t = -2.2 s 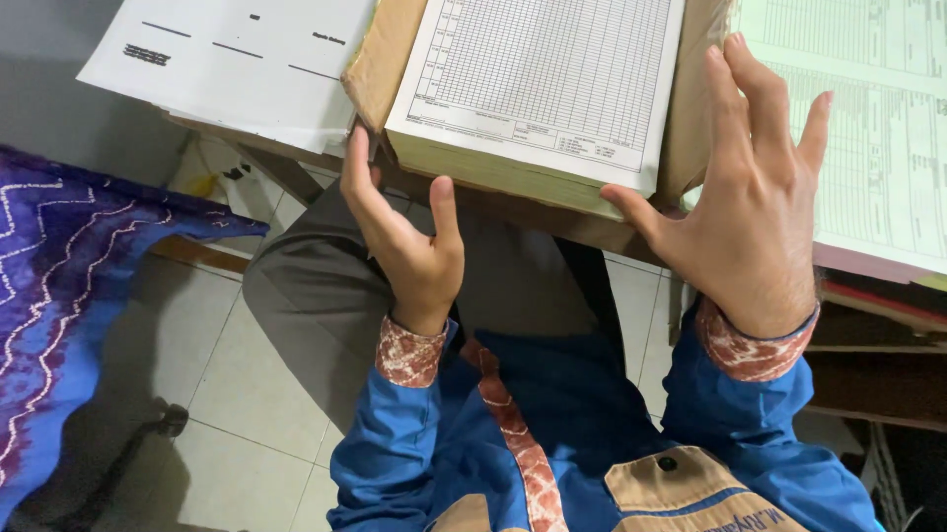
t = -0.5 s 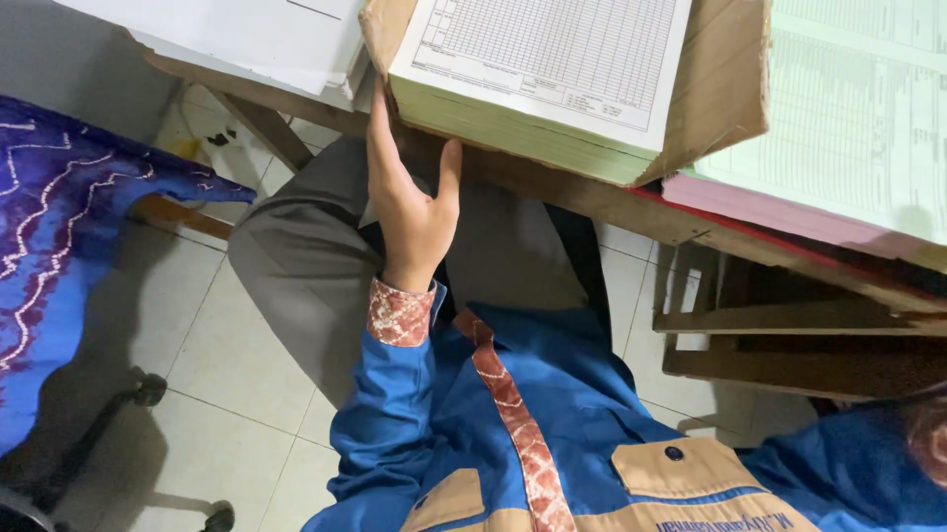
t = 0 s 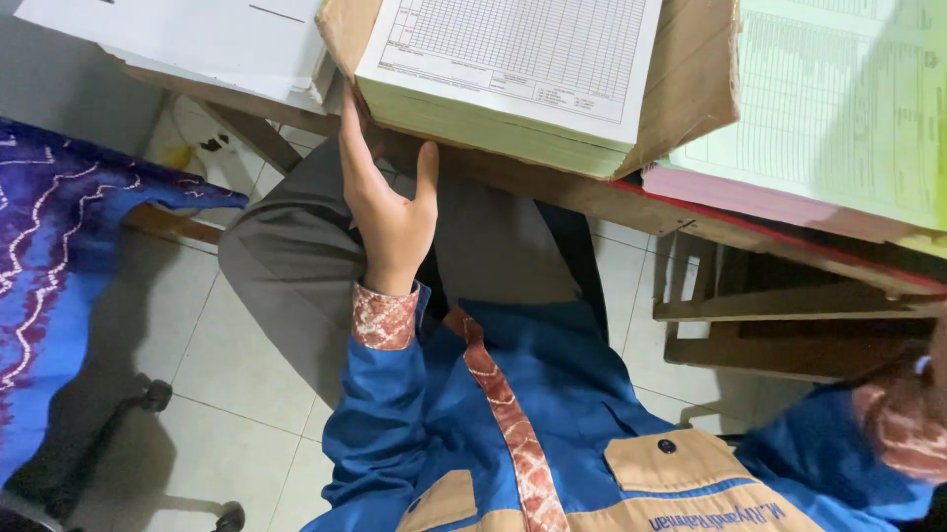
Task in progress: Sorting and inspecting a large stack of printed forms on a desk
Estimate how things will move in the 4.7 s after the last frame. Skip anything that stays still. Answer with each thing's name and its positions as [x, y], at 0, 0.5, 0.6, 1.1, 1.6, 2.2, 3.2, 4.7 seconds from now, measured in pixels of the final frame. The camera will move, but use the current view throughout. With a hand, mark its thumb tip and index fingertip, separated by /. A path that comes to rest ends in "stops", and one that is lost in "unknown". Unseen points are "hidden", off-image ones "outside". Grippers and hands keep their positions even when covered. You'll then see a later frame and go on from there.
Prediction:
yellow sheet with ruled table: hidden [919, 22] [822, 22] [630, 51] [517, 38] [517, 38] [517, 38] hidden
pale green form with dense table: [836, 103] [836, 103] [836, 103] [836, 103] [836, 103] [836, 103] [939, 51] [524, 46]
left hand: [427, 139]/[347, 92] [424, 141]/[343, 92] [422, 143]/[344, 95] [420, 151]/[353, 99] [392, 154]/[352, 97] [395, 93]/[348, 50] [395, 102]/[376, 62] [391, 86]/[368, 59]

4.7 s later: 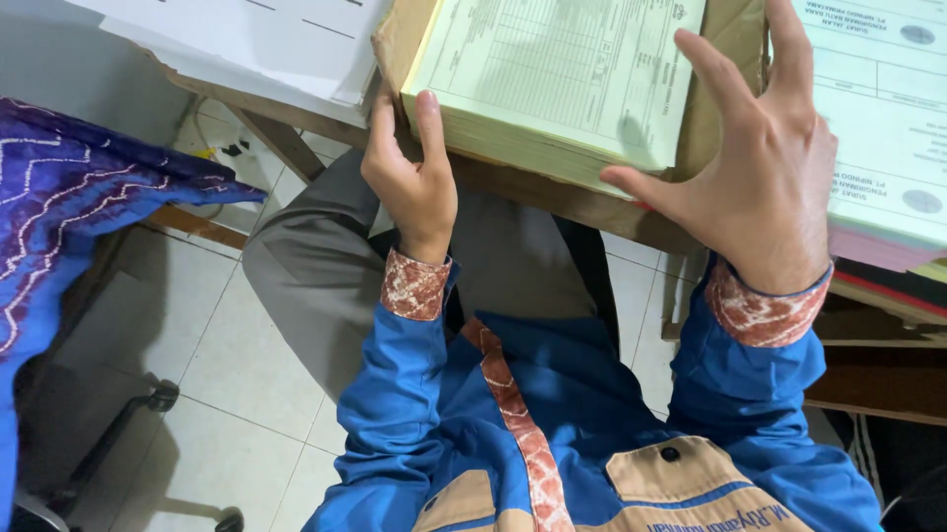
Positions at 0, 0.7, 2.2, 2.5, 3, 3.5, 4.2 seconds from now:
white sheet with signature lines: [259, 37] [259, 37] [414, 63] [528, 68] [541, 68] stops
left hand: [421, 99]/[400, 73] [427, 100]/[405, 72] [502, 113]/[499, 92] [579, 163]/[592, 132] [454, 168]/[376, 137] [436, 93]/[395, 61] [426, 113]/[394, 82]
right hand: [607, 172]/[685, 37] [627, 151]/[756, 31] [596, 154]/[728, 37] [593, 180]/[727, 35] [598, 173]/[731, 35] [591, 153]/[727, 38] [594, 155]/[731, 37]

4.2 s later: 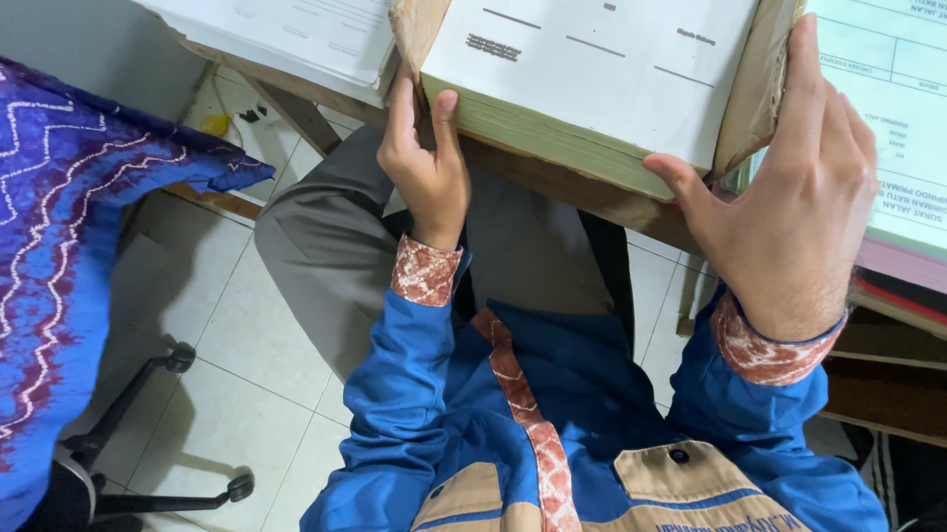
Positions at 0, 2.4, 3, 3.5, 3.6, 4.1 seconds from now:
yellow form with table and text: hidden [832, 19] [630, 48] [602, 32] stops
left hand: [446, 99]/[412, 61] [463, 122]/[413, 72] [453, 131]/[415, 76] [479, 116]/[404, 54] [476, 94]/[413, 39] [468, 94]/[433, 46]
right hand: [632, 156]/[815, 28] [794, 54]/[746, 45] [452, 110]/[436, 48] [650, 177]/outside [655, 157]/outside [801, 221]/[892, 114]

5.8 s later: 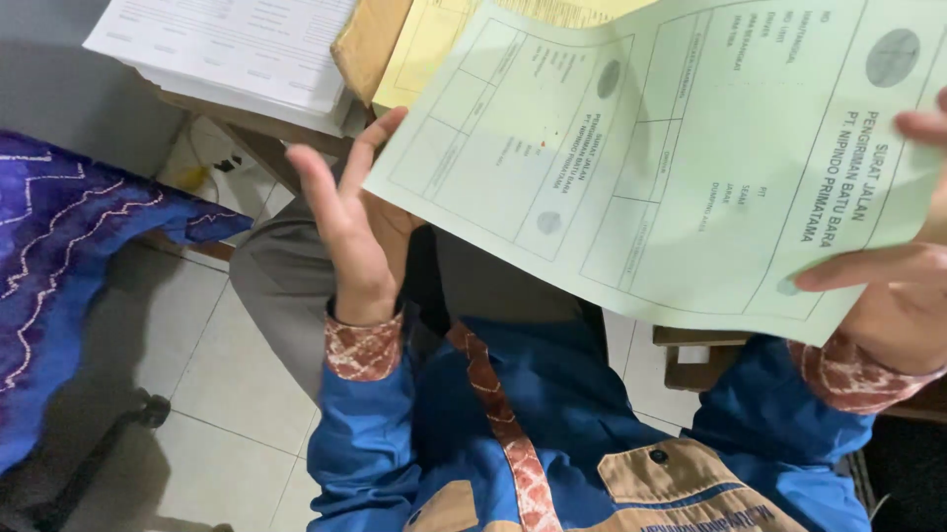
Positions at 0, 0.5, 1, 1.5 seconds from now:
pale green Surat Jalan form: [651, 155] [597, 108] [512, 100] [511, 101]
left hand: [313, 161]/[409, 116] [491, 274]/[454, 226] [554, 221]/[567, 237] [481, 182]/[486, 219]
right hand: [821, 280]/[854, 108] [924, 147]/[913, 89] [591, 254]/[657, 137] [560, 219]/[617, 139]

